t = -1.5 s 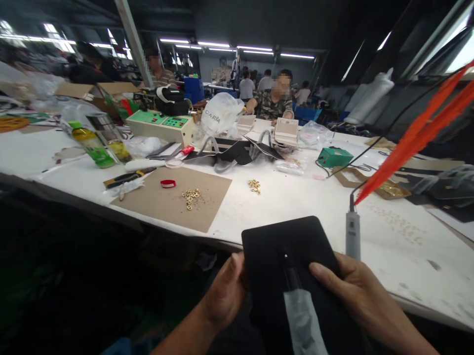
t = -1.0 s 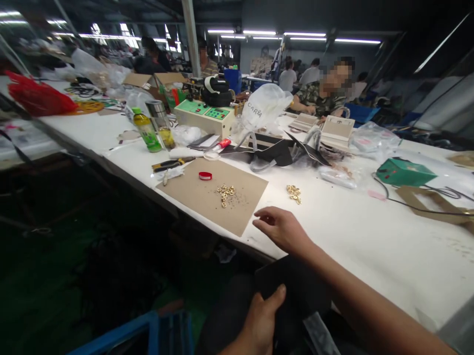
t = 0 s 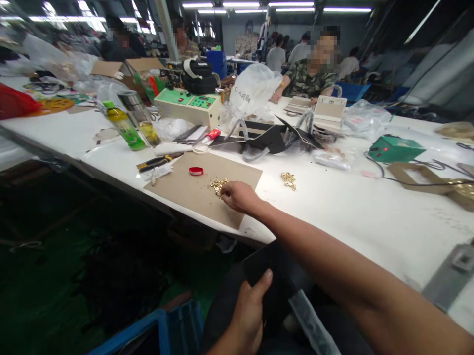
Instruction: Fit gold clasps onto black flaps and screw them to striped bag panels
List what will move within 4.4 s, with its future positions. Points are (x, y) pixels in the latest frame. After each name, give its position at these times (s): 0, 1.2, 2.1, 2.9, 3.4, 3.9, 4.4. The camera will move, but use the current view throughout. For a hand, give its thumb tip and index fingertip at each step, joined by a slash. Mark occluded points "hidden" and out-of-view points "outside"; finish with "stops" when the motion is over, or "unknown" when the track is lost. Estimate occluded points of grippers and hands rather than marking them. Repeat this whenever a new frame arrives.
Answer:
black and beige striped bag panel: (285, 294) (352, 303) outside outside (336, 308) (331, 305) (332, 285)
gold clasp: hidden (373, 307) outside outside hidden hidden hidden
left hand: (269, 269)/(271, 260) (363, 321)/(353, 302) outside outside (324, 251)/(319, 238) (316, 242)/(317, 218) (326, 244)/(320, 234)
right hand: (225, 195)/(222, 196) (381, 316)/(379, 316) outside outside (333, 249)/(332, 255) (326, 243)/(328, 250) (390, 253)/(386, 245)

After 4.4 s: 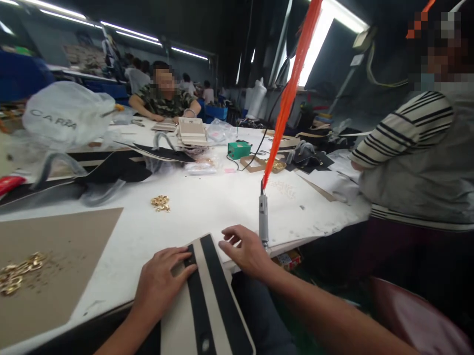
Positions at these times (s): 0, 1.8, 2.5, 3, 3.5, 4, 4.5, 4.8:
black and beige striped bag panel: (206, 301) (202, 271) (206, 332) (203, 335) (202, 334) (202, 329) (201, 317) (201, 326)
left hand: (192, 264)/(189, 256) (190, 266)/(186, 256) (193, 274)/(189, 263) stops
right hand: (221, 243)/(222, 236) (296, 199)/(296, 202) (193, 262)/(197, 266) (190, 267)/(192, 271) (191, 267)/(194, 268) (195, 256)/(197, 254) (256, 226)/(262, 225) (247, 225)/(245, 219)

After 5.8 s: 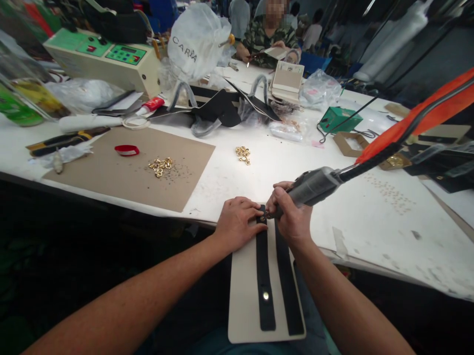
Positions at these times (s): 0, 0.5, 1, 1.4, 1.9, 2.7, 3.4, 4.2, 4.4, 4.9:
black and beige striped bag panel: (265, 276) (265, 275) (265, 277) (266, 276) (267, 274) (279, 279) (280, 288) (277, 301) (272, 291) (283, 251)
gray electric screwdriver: (307, 190) (299, 191) (297, 190) (294, 189) (336, 201) (369, 224) stops
gold clasp: hidden hidden hidden hidden hidden hidden (293, 245) (286, 235) (284, 232) (292, 208)
left hand: (266, 227)/(265, 215) (267, 227)/(264, 217) (266, 227)/(265, 218) (266, 227)/(264, 217) (266, 227)/(265, 216) (274, 242)/(263, 220) (283, 261)/(282, 245) (280, 250)/(282, 241) (273, 236)/(277, 230) (277, 256)/(279, 248)
right hand: (276, 189)/(279, 189) (266, 193)/(272, 202) unknown

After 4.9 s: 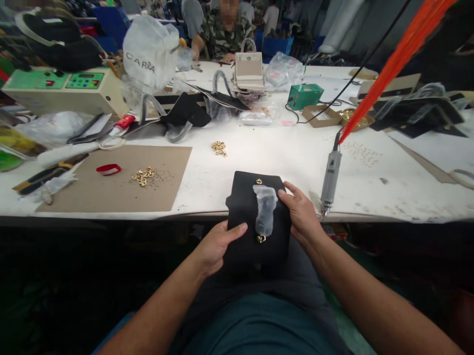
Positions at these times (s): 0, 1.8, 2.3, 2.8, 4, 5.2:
black and beige striped bag panel: (258, 219) (259, 231) outside hidden hidden hidden
black and beige striped bag panel: hidden hidden hidden hidden (208, 62) (188, 226)
gold clasp: (259, 181) (252, 189) hidden hidden hidden hidden
left hand: (248, 221)/(254, 217) (254, 234)/(258, 228) unknown
right hand: (279, 190)/(283, 181) (283, 221)/(273, 217) outside (328, 165)/(331, 184) outside (138, 172)/(138, 173)

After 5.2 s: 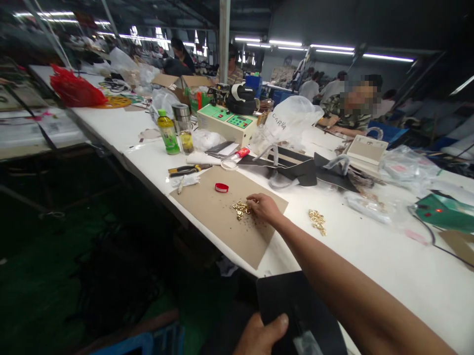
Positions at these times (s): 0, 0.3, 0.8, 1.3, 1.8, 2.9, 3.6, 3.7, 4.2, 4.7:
black and beige striped bag panel: (300, 320) (298, 323) (305, 339) (315, 353) outside outside outside outside outside hidden
gold clasp: hidden hidden hidden (264, 218) (264, 218) outside outside outside outside hidden
left hand: (283, 318)/(295, 310) (283, 319)/(297, 311) (290, 332)/(306, 328) (301, 345)/(316, 339) (306, 348)/(312, 334) outside outside outside outside outside
right hand: (249, 202)/(247, 202) (257, 216)/(255, 214) (265, 222)/(262, 216) (270, 226)/(267, 220) (268, 221)/(270, 224) outside outside outside unknown

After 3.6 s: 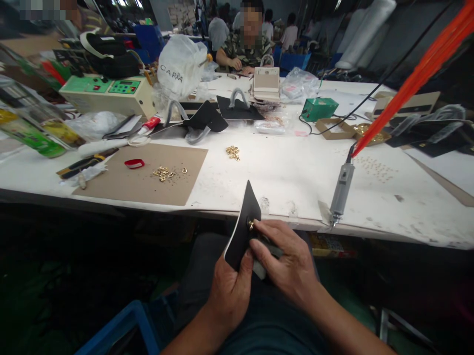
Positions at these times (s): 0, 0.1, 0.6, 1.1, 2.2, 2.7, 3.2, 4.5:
black and beige striped bag panel: (244, 229) (242, 233) (261, 267) (265, 293) (255, 240) (255, 239) (257, 226) (257, 222)
gold clasp: (252, 225) (249, 226) (257, 252) (265, 280) hidden hidden hidden hidden
left hand: (251, 251)/(255, 234) (259, 261)/(254, 231) (266, 299)/(253, 256) (247, 273)/(245, 246) (253, 204)/(250, 197) stops
right hand: (256, 242)/(251, 226) (246, 263)/(249, 226) (263, 283)/(259, 256) (281, 302)/(268, 278) (259, 203)/(262, 207) (258, 200)/(261, 201) (373, 186)/(367, 188) (378, 181)/(374, 187)

